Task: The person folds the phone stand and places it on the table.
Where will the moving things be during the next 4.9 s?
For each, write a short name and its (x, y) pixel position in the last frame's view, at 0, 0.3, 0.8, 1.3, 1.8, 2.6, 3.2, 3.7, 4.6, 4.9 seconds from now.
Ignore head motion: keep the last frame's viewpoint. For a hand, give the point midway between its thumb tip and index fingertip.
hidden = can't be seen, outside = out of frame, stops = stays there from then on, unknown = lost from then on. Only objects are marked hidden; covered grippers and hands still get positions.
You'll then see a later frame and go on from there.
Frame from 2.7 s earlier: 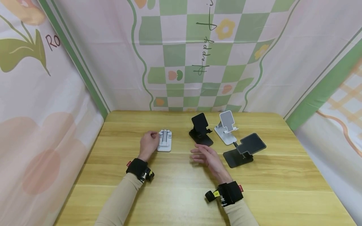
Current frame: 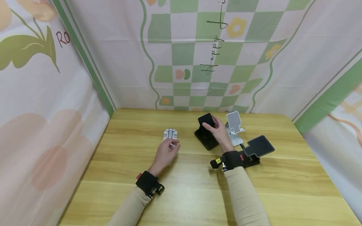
black folding phone stand: (206, 131) (206, 131) (206, 132) (206, 133) (206, 136) (204, 135) (199, 136) (198, 139) stops
left hand: (185, 145) (185, 145) (186, 146) (189, 148) (195, 153) (193, 148) (196, 145) stops
right hand: (215, 119) (214, 119) (214, 121) (213, 123) (213, 125) (212, 125) (206, 125) (205, 128) (205, 132) (204, 133)

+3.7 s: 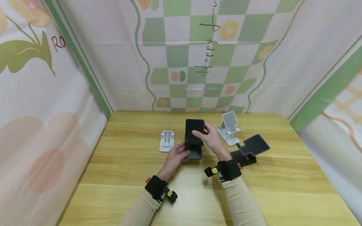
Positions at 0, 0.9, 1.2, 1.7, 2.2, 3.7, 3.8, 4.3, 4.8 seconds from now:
right hand: (200, 128) (200, 132) stops

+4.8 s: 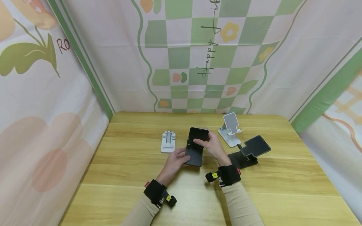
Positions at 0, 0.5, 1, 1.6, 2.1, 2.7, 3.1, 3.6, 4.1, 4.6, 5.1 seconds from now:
right hand: (202, 135) (202, 135) (202, 135) (202, 134) (203, 136) (202, 139) (200, 140) (200, 143) (198, 144) (197, 145) (196, 146)

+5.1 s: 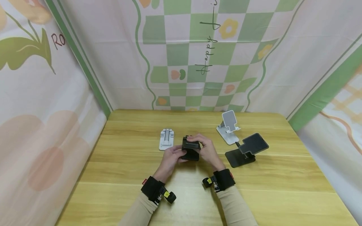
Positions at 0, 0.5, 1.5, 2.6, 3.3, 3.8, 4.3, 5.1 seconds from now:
left hand: (191, 150) (191, 149) (190, 145) (187, 142) (189, 142) stops
right hand: (195, 144) (194, 145) (207, 132) (203, 136) (203, 137) stops

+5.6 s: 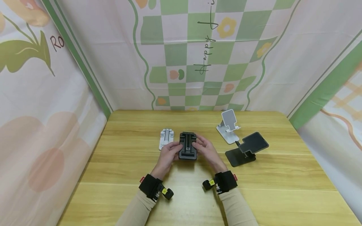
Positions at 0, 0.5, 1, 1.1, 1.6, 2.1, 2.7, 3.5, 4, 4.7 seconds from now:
black folding phone stand: (188, 146) (181, 142) (170, 139) (168, 138) (157, 136) (152, 136) (150, 137) (150, 138) (150, 138) (150, 135)
left hand: (187, 145) (180, 141) (169, 137) (167, 136) (157, 134) (151, 134) (150, 136) stops

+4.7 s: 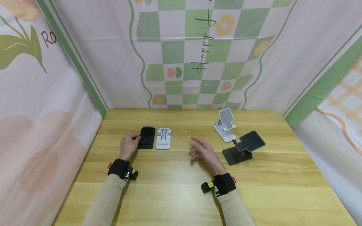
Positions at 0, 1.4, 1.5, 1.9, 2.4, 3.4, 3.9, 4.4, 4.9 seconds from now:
black phone stand with dark gray pad: (244, 148) (244, 148) (244, 148) (244, 148) (244, 148) (240, 146) (240, 146) (241, 146) (242, 140)
left hand: (145, 137) (161, 141) (162, 142) (163, 142) (163, 143) (166, 144) (167, 145) (169, 146) (171, 147)
right hand: (199, 141) (218, 125) (222, 122) (241, 118) (256, 124) (259, 137) (256, 139) (258, 138) (258, 132)

